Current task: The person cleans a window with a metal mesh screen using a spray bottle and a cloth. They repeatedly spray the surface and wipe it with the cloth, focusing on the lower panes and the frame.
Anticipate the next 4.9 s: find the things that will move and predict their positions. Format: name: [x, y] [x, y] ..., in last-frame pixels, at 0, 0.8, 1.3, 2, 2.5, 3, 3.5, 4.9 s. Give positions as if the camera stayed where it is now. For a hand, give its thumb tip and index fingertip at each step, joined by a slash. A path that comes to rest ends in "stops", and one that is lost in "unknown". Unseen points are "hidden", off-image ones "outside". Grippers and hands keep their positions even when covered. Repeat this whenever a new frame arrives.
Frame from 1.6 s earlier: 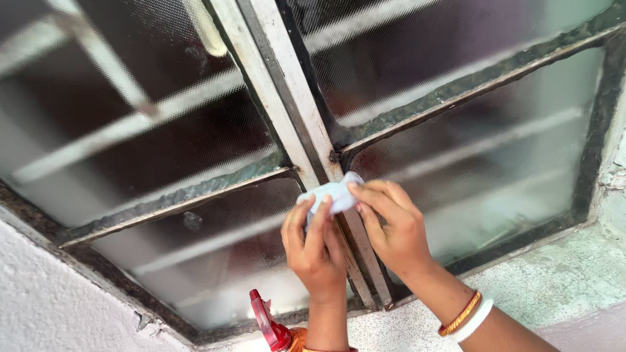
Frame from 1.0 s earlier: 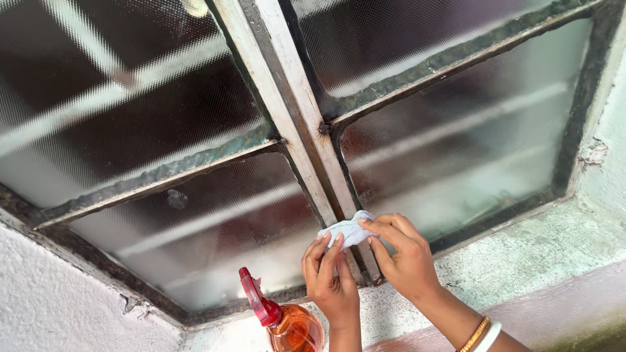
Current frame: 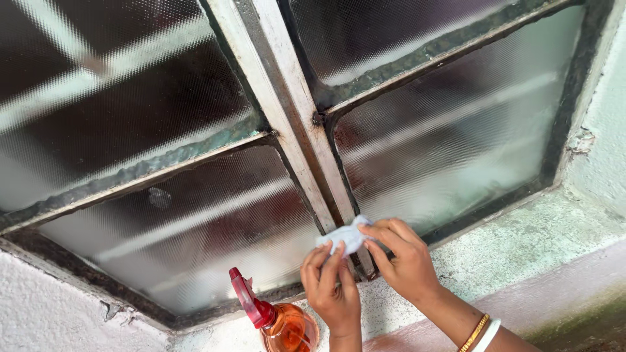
pale blue cloth: [345, 237] [357, 259] [352, 252] [355, 258] [361, 275] [376, 272] [495, 220] [452, 245]
left hand: [341, 257]/[340, 243] [352, 276]/[351, 263] [348, 269]/[348, 259] [352, 280]/[350, 268] [356, 289]/[357, 278] [370, 292]/[368, 280] [380, 287]/[364, 261] [385, 288]/[366, 258]
right hand: [367, 241]/[362, 225] [374, 260]/[371, 249] [371, 255]/[369, 245] [376, 263]/[372, 251] [381, 270]/[378, 267] [393, 278]/[387, 260] [493, 220]/[508, 207] [465, 245]/[464, 223]

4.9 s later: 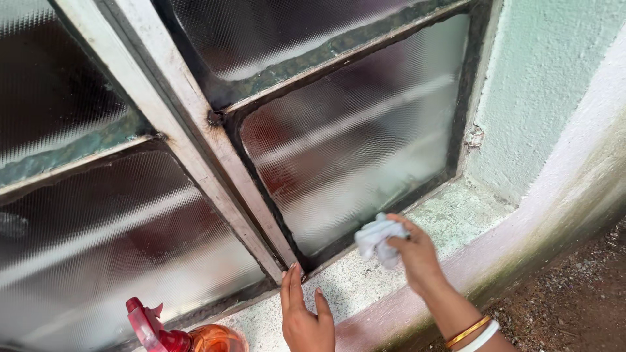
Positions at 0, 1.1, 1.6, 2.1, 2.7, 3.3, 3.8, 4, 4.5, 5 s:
pale blue cloth: [379, 240] [385, 216] [313, 273] [291, 272] [256, 246] [193, 181] [246, 243] [190, 202] [159, 179] [144, 174]
left hand: [315, 292]/[296, 263] [328, 296]/[301, 265] [293, 322]/[273, 293] [272, 329]/[253, 304] [257, 276]/[250, 258] [217, 247]/[204, 216] [265, 280]/[255, 258] [225, 271]/[213, 238] [160, 256]/[176, 209] [160, 249]/[170, 205]
right hand: [389, 239]/[388, 217] [383, 221]/[394, 197] [319, 269]/[309, 247] [305, 275]/[289, 260] [267, 274]/[248, 247] [217, 229]/[187, 195] [265, 280]/[235, 251] [217, 260]/[184, 224] [182, 236]/[155, 189] [171, 225]/[137, 184]

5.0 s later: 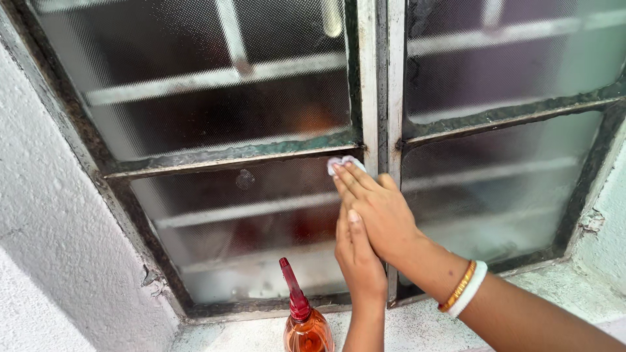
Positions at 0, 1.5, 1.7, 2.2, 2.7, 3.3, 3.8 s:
pale blue cloth: [344, 166] [385, 268] [386, 284] [389, 309] [390, 310] [400, 319] [400, 319]
left hand: [349, 215]/[347, 192] [375, 293]/[379, 277] [375, 306]/[379, 294] [379, 330]/[384, 312] [391, 337]/[380, 309] [384, 317]/[350, 275] [422, 328]/[368, 272]
right hand: [347, 205]/[335, 172] [394, 299]/[386, 268] [399, 315]/[387, 285] [398, 330]/[393, 307] [401, 332]/[396, 302] [447, 321]/[459, 283] [536, 336]/[564, 278]

